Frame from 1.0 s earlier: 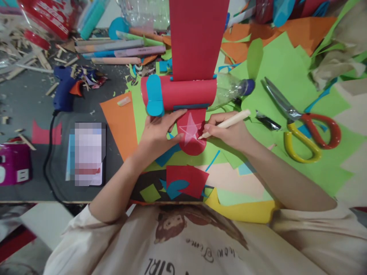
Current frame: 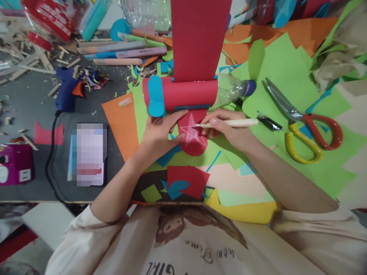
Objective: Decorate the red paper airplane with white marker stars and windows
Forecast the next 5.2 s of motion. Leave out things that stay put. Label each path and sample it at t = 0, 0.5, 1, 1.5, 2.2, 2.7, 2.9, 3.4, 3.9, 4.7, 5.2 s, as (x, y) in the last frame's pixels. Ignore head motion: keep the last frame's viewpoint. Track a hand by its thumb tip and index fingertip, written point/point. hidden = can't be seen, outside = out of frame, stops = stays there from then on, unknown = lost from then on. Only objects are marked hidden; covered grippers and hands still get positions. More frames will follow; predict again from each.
white marker: (227, 123) (229, 132) (229, 127) (227, 129) (226, 127) (226, 128) (228, 125) (226, 128) (228, 125) (226, 129) (235, 120)
right hand: (204, 120)/(202, 129) (202, 134)/(207, 130) (198, 127)/(215, 134) (200, 134)/(216, 138) (201, 127)/(214, 133) (202, 134)/(218, 138) (201, 125)/(214, 131) (203, 133)/(219, 137) (201, 125)/(214, 132) (204, 136)/(221, 137) (207, 117)/(218, 126)

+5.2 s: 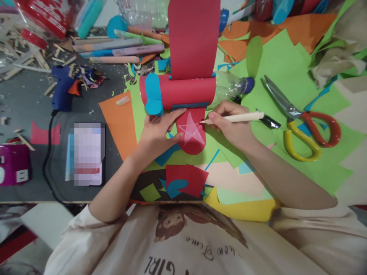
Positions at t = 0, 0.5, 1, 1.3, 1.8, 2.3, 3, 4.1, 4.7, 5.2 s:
white marker: (233, 118) (226, 122) (226, 121) (226, 121) (227, 120) (228, 120) (229, 120) (229, 122) (221, 122) (207, 130)
right hand: (205, 115)/(216, 124) (199, 121)/(210, 127) (199, 122)/(211, 127) (201, 120)/(212, 127) (199, 119)/(211, 127) (199, 119)/(211, 128) (202, 118)/(213, 127) (202, 117)/(214, 127) (197, 121)/(196, 125) (189, 132)/(190, 132)

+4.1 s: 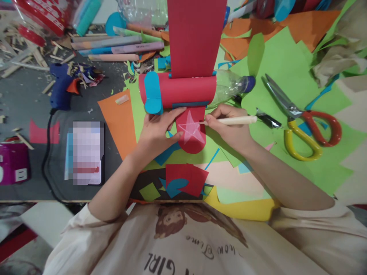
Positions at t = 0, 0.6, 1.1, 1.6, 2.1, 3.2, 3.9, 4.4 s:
white marker: (229, 121) (221, 121) (207, 129) (205, 129) (208, 128) stops
right hand: (202, 116)/(214, 126) (197, 120)/(196, 124) (188, 131)/(190, 131) (190, 132)/(190, 132) (191, 129)/(195, 132) (191, 128)/(198, 132) (193, 130)/(200, 135) (193, 129)/(199, 132)

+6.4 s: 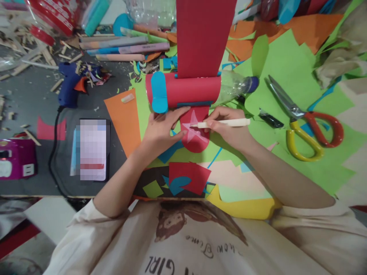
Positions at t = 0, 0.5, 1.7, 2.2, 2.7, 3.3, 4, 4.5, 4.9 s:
red paper and bottle airplane: (195, 89) (195, 86) (192, 70) (183, 63) (198, 81) (193, 90) (197, 91) stops
white marker: (221, 124) (272, 88) (200, 140) (241, 126) (248, 138) (229, 131) (233, 128) (237, 120) (217, 121)
left hand: (180, 129)/(186, 109) (181, 124)/(185, 108) (178, 114)/(165, 92) (151, 98)/(149, 88) (153, 97)/(148, 89) (131, 109)/(121, 83) (192, 137)/(192, 112) (188, 135)/(186, 110) (185, 133)/(186, 111)
right hand: (202, 123)/(208, 129) (249, 85)/(242, 75) (186, 148)/(178, 131) (234, 129)/(225, 126) (233, 127)/(229, 118) (213, 135)/(205, 123) (218, 133)/(202, 119) (219, 117)/(207, 122) (195, 124)/(195, 124)

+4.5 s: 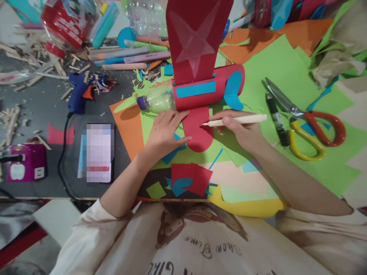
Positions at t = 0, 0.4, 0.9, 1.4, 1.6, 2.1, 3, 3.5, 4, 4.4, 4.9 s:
white marker: (236, 121) (217, 122) (220, 120) (219, 119) (213, 121) (209, 123) (218, 121) (227, 119) (233, 120) (236, 120) (240, 130)
left hand: (189, 137)/(187, 113) (186, 135)/(187, 114) (177, 130)/(182, 121) (189, 136)/(185, 113) stops
right hand: (218, 118)/(207, 124) (196, 126)/(195, 126) (200, 124)/(198, 123) (199, 122)/(199, 120) (194, 124)/(195, 124) (191, 128)/(190, 127) (198, 125)/(199, 126) (206, 123)/(208, 126) (212, 123)/(214, 126) (213, 122)/(217, 123) (219, 124)/(217, 124)

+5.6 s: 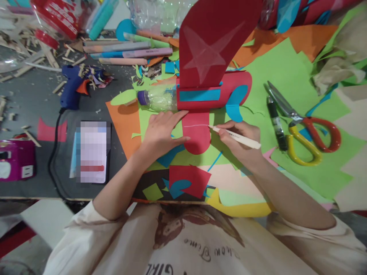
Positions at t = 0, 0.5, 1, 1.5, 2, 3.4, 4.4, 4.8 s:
white marker: (235, 137) (231, 140) (228, 144) (224, 150) (218, 156) (227, 135) (218, 128) (218, 130)
right hand: (216, 131)/(216, 133) (212, 135)/(213, 139) (211, 139)/(211, 145) (207, 143)/(209, 150) (202, 149)/(204, 156) (207, 133)/(207, 134) (209, 128)/(199, 121) (207, 129)/(198, 123)

